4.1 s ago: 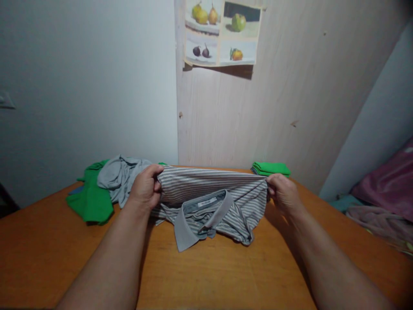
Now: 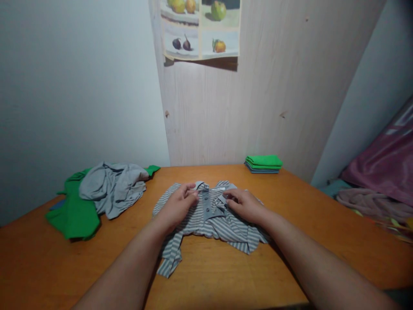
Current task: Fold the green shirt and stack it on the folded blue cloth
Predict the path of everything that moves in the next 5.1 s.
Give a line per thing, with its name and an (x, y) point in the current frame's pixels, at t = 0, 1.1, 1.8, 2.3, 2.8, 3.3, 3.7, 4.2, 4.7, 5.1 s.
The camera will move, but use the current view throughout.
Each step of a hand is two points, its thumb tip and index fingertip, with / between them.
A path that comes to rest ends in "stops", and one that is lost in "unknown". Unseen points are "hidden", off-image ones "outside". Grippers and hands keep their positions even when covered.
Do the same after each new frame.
grey striped polo shirt: (209, 219) (210, 219) (207, 214) (206, 218) (203, 228) (206, 234) (208, 235) (207, 235) (205, 234) (203, 234)
left hand: (202, 194)/(198, 188) (206, 234)/(201, 231) (206, 226)/(198, 233) (200, 238)/(195, 243) (197, 226)/(196, 230) (207, 228)/(204, 229) (201, 231)/(207, 230) (205, 224)/(206, 227) (205, 226)/(210, 222) (210, 220)/(209, 219)
right hand: (228, 202)/(222, 194) (233, 191)/(230, 192) (217, 188)/(219, 178) (220, 194)/(222, 197) (217, 210)/(218, 211) (219, 231)/(218, 229) (218, 233)/(220, 230) (219, 227)/(218, 225) (214, 222)/(218, 220) (211, 220)/(216, 219)

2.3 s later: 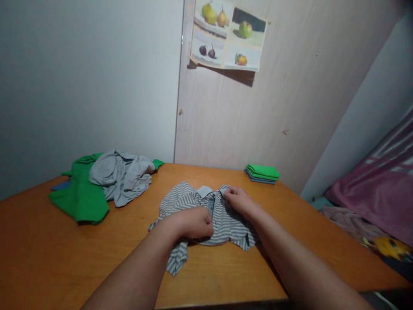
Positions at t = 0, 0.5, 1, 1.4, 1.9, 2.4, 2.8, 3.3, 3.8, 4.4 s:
grey striped polo shirt: (213, 217) (211, 225) (212, 231) (213, 233) (213, 233) (213, 231) (212, 231) stops
left hand: (209, 235)/(204, 238) (205, 223)/(204, 226) (214, 226)/(211, 227) (208, 228)/(212, 228) (212, 222)/(213, 225) (214, 223)/(218, 221) (220, 218)/(218, 217) (214, 219)/(215, 215) (212, 218)/(213, 207) (218, 217)/(214, 207)
right hand: (225, 196)/(227, 199) (224, 211)/(225, 211) (225, 230)/(224, 228) (223, 232)/(225, 229) (225, 227)/(224, 225) (222, 221)/(225, 220) (220, 218)/(224, 218) (221, 222)/(222, 219) (221, 222)/(221, 216) (220, 222)/(220, 219)

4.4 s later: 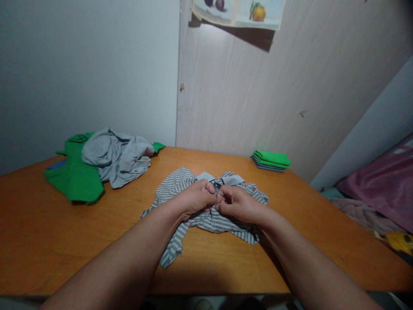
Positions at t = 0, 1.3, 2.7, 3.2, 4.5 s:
left hand: (219, 203)/(214, 193) (214, 204)/(212, 191) (207, 200)/(210, 197) (213, 200)/(217, 193) (213, 193)/(214, 195)
right hand: (220, 209)/(220, 206) (217, 206)/(221, 205) (221, 202)/(214, 194) (221, 199)/(218, 195) (220, 197)/(224, 195)

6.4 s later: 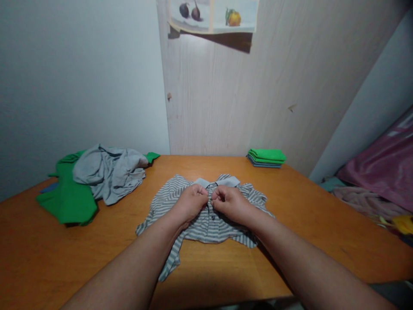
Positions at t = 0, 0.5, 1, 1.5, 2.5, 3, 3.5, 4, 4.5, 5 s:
left hand: (208, 201)/(207, 197) (209, 201)/(205, 192) (205, 201)/(202, 191) (205, 202)/(202, 192) (194, 200)/(196, 198) (190, 187)/(189, 182) (204, 190)/(207, 191) (207, 192)/(208, 191) (209, 193)/(209, 192) (215, 188)/(212, 187)
right hand: (216, 204)/(214, 203) (216, 204)/(213, 203) (211, 203)/(213, 202) (211, 204)/(213, 202) (223, 192)/(220, 186) (220, 197)/(218, 193) (218, 198)/(214, 194) (216, 194)/(213, 185) (222, 191)/(218, 189) (220, 188)/(218, 189)

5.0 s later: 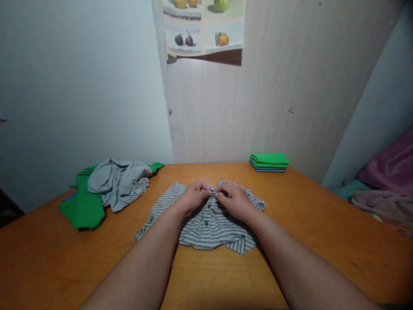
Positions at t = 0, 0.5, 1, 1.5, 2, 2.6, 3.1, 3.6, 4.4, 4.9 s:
left hand: (212, 195)/(209, 194) (212, 197)/(211, 195) (214, 199)/(213, 196) (215, 200)/(212, 196) (216, 193)/(210, 197) (212, 198)/(210, 193) (213, 198)/(212, 194) (212, 203)/(212, 196) (213, 203)/(212, 196) (215, 202)/(213, 196)

